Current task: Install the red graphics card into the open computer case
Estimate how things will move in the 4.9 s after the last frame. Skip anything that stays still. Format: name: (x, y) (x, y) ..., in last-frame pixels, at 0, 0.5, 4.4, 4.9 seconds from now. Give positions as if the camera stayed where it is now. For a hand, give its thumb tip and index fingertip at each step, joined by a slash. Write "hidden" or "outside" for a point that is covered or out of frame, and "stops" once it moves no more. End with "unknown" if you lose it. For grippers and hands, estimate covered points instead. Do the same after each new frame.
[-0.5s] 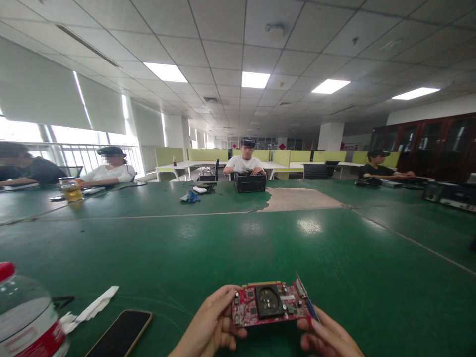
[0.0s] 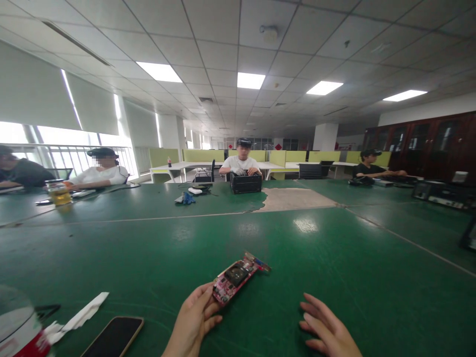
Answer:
red graphics card: (238, 276) (226, 270) (211, 236) (211, 236)
open black computer case: (470, 234) (470, 234) (288, 297) (293, 299)
left hand: (217, 287)/(217, 285) (217, 285)/(211, 280) (291, 232)/(285, 235) (282, 212)/(281, 215)
right hand: (308, 310)/(307, 297) (306, 327)/(303, 296) unknown

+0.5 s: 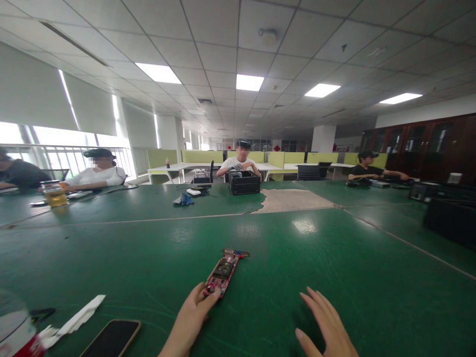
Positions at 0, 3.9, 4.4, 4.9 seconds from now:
red graphics card: (224, 272) (209, 238) stops
open black computer case: (455, 213) (286, 298) (291, 300) (291, 300)
black and orange graphics card: hidden hidden (296, 261) (279, 265)
left hand: (215, 287)/(210, 282) (289, 233)/(283, 236) (280, 213)/(279, 217) (284, 277)/(272, 253)

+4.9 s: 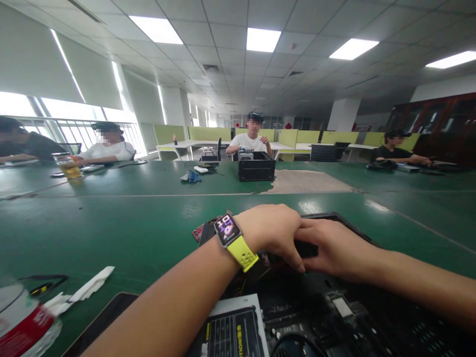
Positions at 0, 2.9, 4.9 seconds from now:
black and orange graphics card: (301, 258) (303, 268) hidden
left hand: (310, 276)/(292, 243) (283, 264)/(287, 260) unknown

